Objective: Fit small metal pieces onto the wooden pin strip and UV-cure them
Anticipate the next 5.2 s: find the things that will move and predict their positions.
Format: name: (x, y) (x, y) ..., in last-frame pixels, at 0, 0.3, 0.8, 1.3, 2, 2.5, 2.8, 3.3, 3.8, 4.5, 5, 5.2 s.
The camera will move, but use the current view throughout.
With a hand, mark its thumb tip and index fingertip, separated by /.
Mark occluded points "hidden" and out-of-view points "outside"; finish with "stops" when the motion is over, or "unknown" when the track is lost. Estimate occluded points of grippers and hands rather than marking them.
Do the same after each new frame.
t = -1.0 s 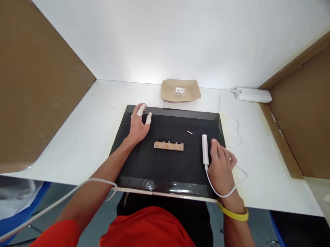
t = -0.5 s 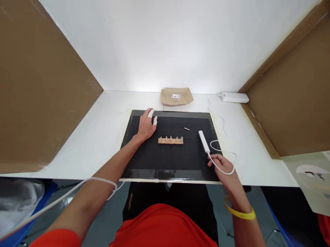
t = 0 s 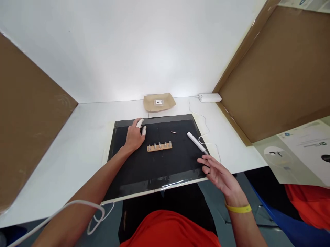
small metallic piece on a round peg: (150, 147) (150, 147) (150, 147) (150, 147) (151, 149) (151, 149) (151, 149) (147, 146) (159, 127) (159, 130) stops
left hand: (144, 127)/(144, 119) (146, 127)/(145, 120) (144, 126)/(145, 123) (139, 145)/(141, 140) (151, 154)/(151, 150) (151, 151)/(152, 150) (150, 149)/(152, 151) (146, 145)/(148, 147) (158, 127)/(158, 127) (159, 129)/(159, 130) (161, 130)/(160, 130) (161, 131)/(161, 131)
right hand: (205, 160)/(201, 156) (205, 160)/(202, 162) (174, 133)/(173, 134) (176, 135)/(177, 137) (174, 134)/(172, 133) (174, 134)/(176, 134) (175, 132)/(174, 131) (175, 133)/(173, 133) (173, 134)/(171, 134) (172, 134)/(173, 135) (172, 134)/(173, 133) (168, 128)/(171, 126)

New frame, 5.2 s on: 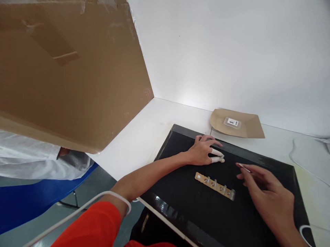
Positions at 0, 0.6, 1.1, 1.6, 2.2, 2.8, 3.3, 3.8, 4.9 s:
small white-tipped applicator stick: (244, 168) (241, 167) (258, 163) (240, 164) (241, 166) (252, 167) (230, 170) (252, 163) (229, 179)
small metallic piece on a round peg: (222, 159) (222, 158) (222, 155) (223, 155) (221, 161) (221, 161) (221, 163) (222, 163) (224, 166)
left hand: (221, 159)/(221, 158) (222, 157)/(221, 157) (220, 153)/(220, 154) (219, 151)/(222, 153) (218, 157)/(220, 160) (219, 160)/(220, 160) (219, 160)/(221, 162) (219, 160)/(222, 163) (223, 165)/(224, 167)
right hand: (241, 168)/(242, 163) (240, 170)/(233, 165) (258, 161)/(253, 159) (242, 163)/(236, 158) (244, 167)/(236, 162) (245, 169)/(243, 161) (238, 171)/(233, 165) (247, 167)/(242, 160) (235, 180)/(232, 172)

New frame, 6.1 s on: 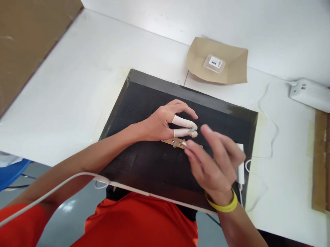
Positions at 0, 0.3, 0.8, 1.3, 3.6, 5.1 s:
small white-tipped applicator stick: (185, 145) (189, 144) (222, 137) (183, 150) (232, 137) (187, 142)
right hand: (196, 143)/(196, 137) (199, 142)/(199, 137) (205, 140)/(204, 135) (193, 144)/(191, 139) (216, 137)/(216, 131) (197, 141)/(196, 137)

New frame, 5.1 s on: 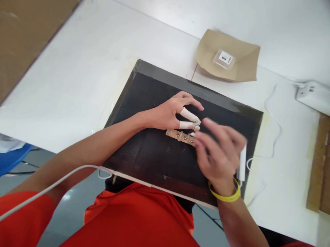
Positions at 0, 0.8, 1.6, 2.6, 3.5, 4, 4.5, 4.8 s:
small white-tipped applicator stick: (194, 135) (239, 130) (206, 132) (224, 127) (203, 132) (226, 123) (218, 125) (222, 123)
left hand: (194, 126)/(200, 127) (196, 121)/(201, 121) (197, 120)/(200, 120) (197, 124)/(202, 123) (194, 124)/(200, 124) (194, 123)/(198, 123) (194, 121)/(197, 121) (194, 120)/(197, 120)
right hand: (204, 135)/(203, 131) (221, 133)/(222, 125) (213, 131)/(213, 125) (217, 131)/(218, 125) (211, 131)/(210, 126) (218, 127)/(217, 123) (211, 127)/(209, 123) (212, 126)/(211, 122)

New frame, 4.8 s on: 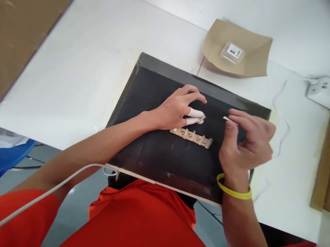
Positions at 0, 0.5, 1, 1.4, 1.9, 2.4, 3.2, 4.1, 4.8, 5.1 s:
small white-tipped applicator stick: (229, 120) (211, 126) (201, 128) (218, 122) (195, 131) (210, 125) (223, 122) (217, 126) (233, 123) (237, 122)
right hand: (218, 124)/(217, 119) (213, 125)/(212, 120) (211, 126)/(210, 120) (215, 126)/(213, 121) (206, 128)/(204, 123) (208, 127)/(207, 122) (220, 125)/(220, 119) (216, 128)/(216, 123) (219, 128)/(220, 122) (223, 129)/(223, 122)

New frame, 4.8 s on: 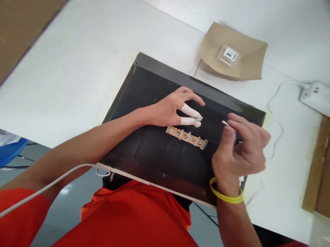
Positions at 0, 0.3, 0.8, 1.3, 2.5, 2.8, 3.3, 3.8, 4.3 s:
small white-tipped applicator stick: (227, 125) (232, 125) (213, 127) (201, 132) (245, 127) (238, 129) (234, 131) (213, 128) (212, 122)
small metallic piece on a round peg: (198, 122) (196, 125) (198, 123) (195, 123) (165, 128) (171, 129) (173, 131) (170, 129) (170, 129)
left hand: (194, 121)/(200, 122) (194, 123)/(199, 124) (195, 120)/(200, 121) (195, 121)/(199, 122) (165, 128)/(167, 128) (169, 129)/(172, 129) (171, 130)/(173, 129) (152, 133)/(156, 115) (138, 123)/(138, 105)
right hand: (214, 130)/(215, 124) (218, 131)/(218, 124) (215, 128)/(215, 123) (208, 131)/(207, 124) (248, 127)/(247, 124) (242, 129)/(236, 126) (238, 132)/(233, 128) (216, 128)/(213, 125) (219, 123)/(215, 120)

